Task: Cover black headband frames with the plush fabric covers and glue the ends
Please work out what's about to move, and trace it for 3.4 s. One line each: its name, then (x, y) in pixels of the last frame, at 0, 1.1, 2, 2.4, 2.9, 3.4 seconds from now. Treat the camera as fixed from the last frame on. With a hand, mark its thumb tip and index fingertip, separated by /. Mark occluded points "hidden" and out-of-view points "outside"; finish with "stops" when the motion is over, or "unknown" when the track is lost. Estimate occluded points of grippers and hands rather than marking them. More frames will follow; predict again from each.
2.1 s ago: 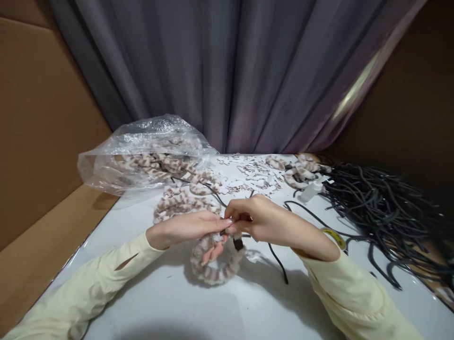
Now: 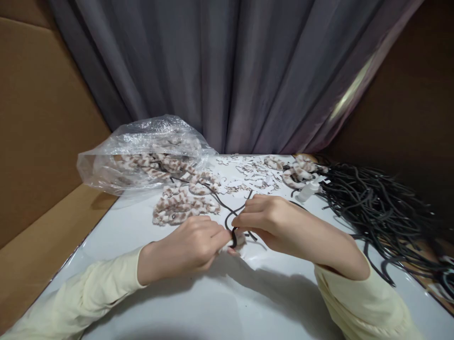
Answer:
plush-covered headband: (233, 244) (235, 252) (240, 252) (220, 252) (209, 238) (204, 226)
left hand: (229, 242)/(219, 250) (226, 253)/(217, 265) (229, 254)/(238, 256) (229, 208)/(214, 213) (218, 201)/(210, 208) (219, 192)/(209, 201)
right hand: (251, 221)/(246, 241) (253, 240)/(242, 255) (240, 230)/(225, 235) (245, 203)/(229, 202) (219, 225)/(208, 215) (211, 215)/(207, 218)

